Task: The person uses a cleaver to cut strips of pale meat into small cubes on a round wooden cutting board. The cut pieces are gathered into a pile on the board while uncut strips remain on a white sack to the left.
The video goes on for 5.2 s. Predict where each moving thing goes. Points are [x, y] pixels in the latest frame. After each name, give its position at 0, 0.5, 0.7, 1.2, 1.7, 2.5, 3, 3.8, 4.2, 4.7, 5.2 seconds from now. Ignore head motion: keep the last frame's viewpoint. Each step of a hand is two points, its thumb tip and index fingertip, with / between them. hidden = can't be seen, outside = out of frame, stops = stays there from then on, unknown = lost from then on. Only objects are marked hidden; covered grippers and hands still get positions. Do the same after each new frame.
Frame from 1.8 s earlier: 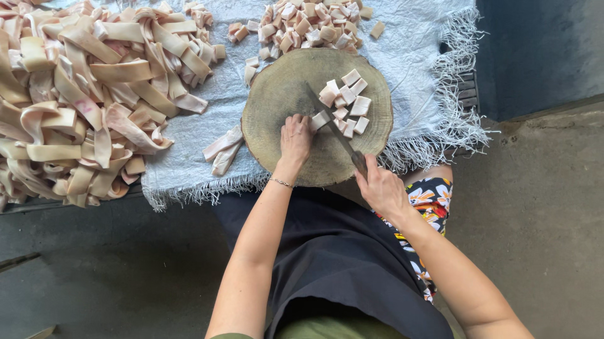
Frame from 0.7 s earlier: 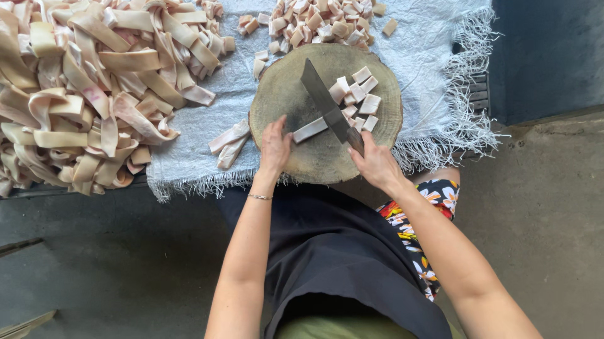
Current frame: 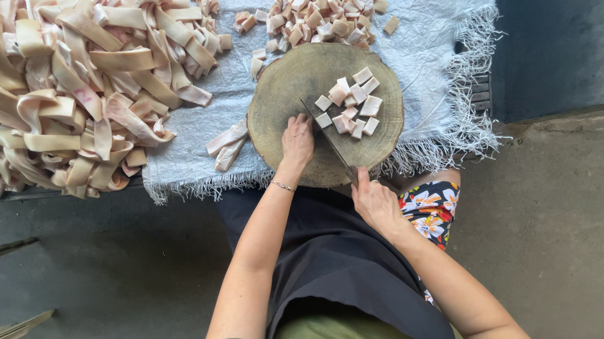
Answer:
cleaver: [332, 146] [309, 96] [325, 119] [327, 149] [302, 98] [323, 134] [347, 118] [342, 117] [337, 138] [312, 89] [324, 107]
pale meat strip: [226, 137] [226, 137] [226, 137] [226, 137] [226, 137] [230, 133] [204, 112] [307, 125] [302, 126] [305, 131] [304, 132]
left hand: [308, 128]/[311, 121] [313, 142]/[305, 117] [302, 141]/[295, 121] [298, 129]/[302, 124] [304, 131]/[303, 125] [229, 142]/[222, 123] [214, 123]/[204, 125] [322, 130]/[314, 111] [312, 120]/[316, 111] [325, 129]/[323, 112] [316, 127]/[316, 117]
right hand: [353, 187]/[364, 170] [330, 140]/[340, 123] [347, 161]/[357, 143] [348, 190]/[358, 173] [323, 139]/[334, 123] [348, 174]/[356, 159] [362, 164]/[375, 150] [360, 165]/[370, 152] [358, 178]/[369, 161] [336, 137]/[346, 116] [346, 155]/[356, 138]

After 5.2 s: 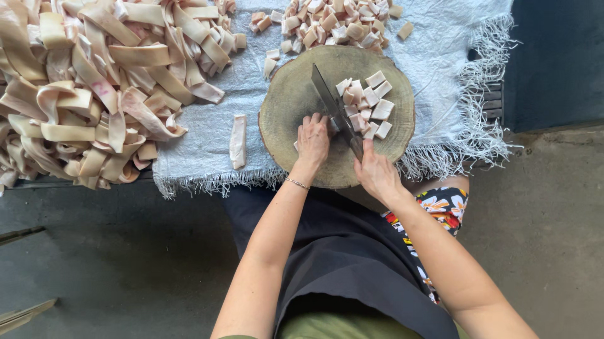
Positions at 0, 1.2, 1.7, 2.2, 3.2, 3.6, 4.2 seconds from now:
cleaver: [336, 111] [331, 135] [312, 100] [343, 119] [320, 104] [318, 90] [334, 141]
left hand: [327, 130]/[327, 120] [315, 133]/[319, 124] [319, 135]/[317, 126] [311, 143]/[308, 121] [318, 127]/[320, 119] [316, 142]/[303, 109] [308, 122]/[309, 119]
right hand: [356, 160]/[367, 143] [352, 178]/[362, 162] [336, 143]/[347, 125] [361, 164]/[373, 149] [344, 150]/[354, 133] [339, 134]/[350, 113] [356, 184]/[366, 169]

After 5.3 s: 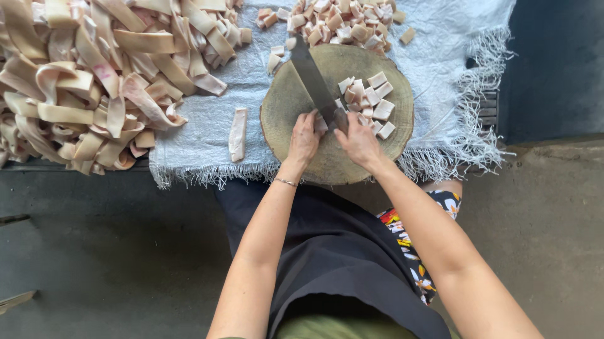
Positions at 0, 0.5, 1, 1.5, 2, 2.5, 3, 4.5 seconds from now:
cleaver: [316, 85] [319, 140] [356, 126] [360, 123] [356, 131] [347, 113] [332, 75] [316, 83]
pale meat strip: [238, 135] [236, 134] [235, 137] [323, 131] [319, 130] stops
left hand: [321, 130]/[317, 110] [244, 141]/[227, 129] [241, 142]/[230, 135] [319, 135]/[313, 116] [338, 126]/[335, 115] [336, 123]/[340, 118] [336, 120]/[335, 115] [329, 127]/[326, 114]
right hand: [336, 131]/[348, 114] [347, 181]/[356, 165] [371, 172]/[384, 160] [372, 170]/[386, 154] [372, 179]/[384, 162] [365, 162]/[376, 145] [350, 125]/[361, 108] [335, 131]/[346, 112]

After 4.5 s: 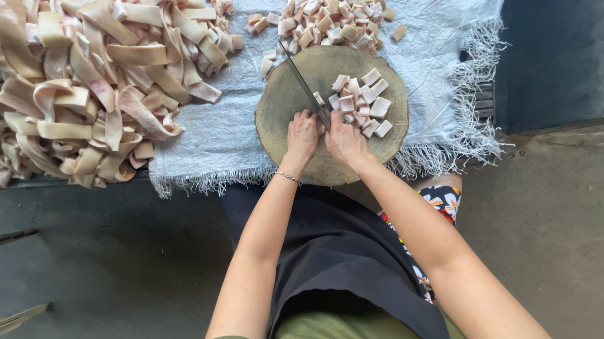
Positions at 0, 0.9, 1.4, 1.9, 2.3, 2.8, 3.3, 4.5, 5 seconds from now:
cleaver: [305, 87] [343, 141] [326, 110] [315, 82] [327, 134] [327, 134] [303, 96] [325, 137] [302, 98]
left hand: [321, 129]/[318, 116] [317, 122]/[319, 116] [321, 126]/[323, 120] [319, 137]/[312, 108] [313, 135]/[307, 121] [311, 125]/[309, 128] [315, 132]/[311, 128] [305, 121]/[304, 121] [311, 131]/[309, 127]
right hand: [327, 134]/[337, 114] [362, 185]/[372, 168] [347, 157]/[357, 141] [335, 122]/[344, 103] [350, 178]/[360, 160] [352, 180]/[360, 162] [328, 141]/[337, 125] [349, 184]/[358, 164] [327, 144]/[336, 127]

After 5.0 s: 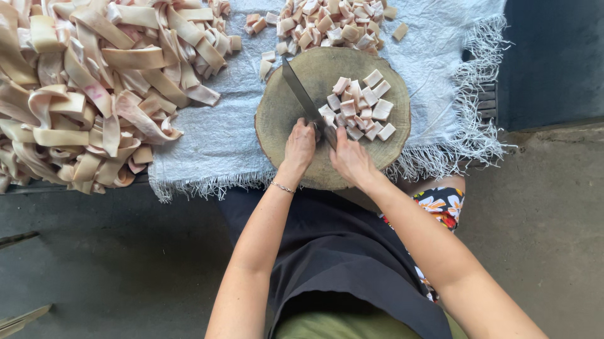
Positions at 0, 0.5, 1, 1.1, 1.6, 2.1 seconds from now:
cleaver: [307, 102] [323, 108] [415, 103] [408, 101] [401, 25] [404, 9]
bunch of meat cubes: [359, 107] [359, 107] [368, 102] [370, 96] [370, 25] [357, 7]
left hand: [315, 134]/[313, 130] [311, 127]/[300, 112] [374, 149]/[346, 106] [380, 137]/[352, 97] [366, 56]/[351, 15] [347, 78]/[346, 24]
right hand: [332, 149]/[341, 131] [346, 150]/[356, 132] [409, 158]/[426, 143] [400, 156]/[416, 141] [381, 78]/[399, 68] [405, 63]/[417, 48]

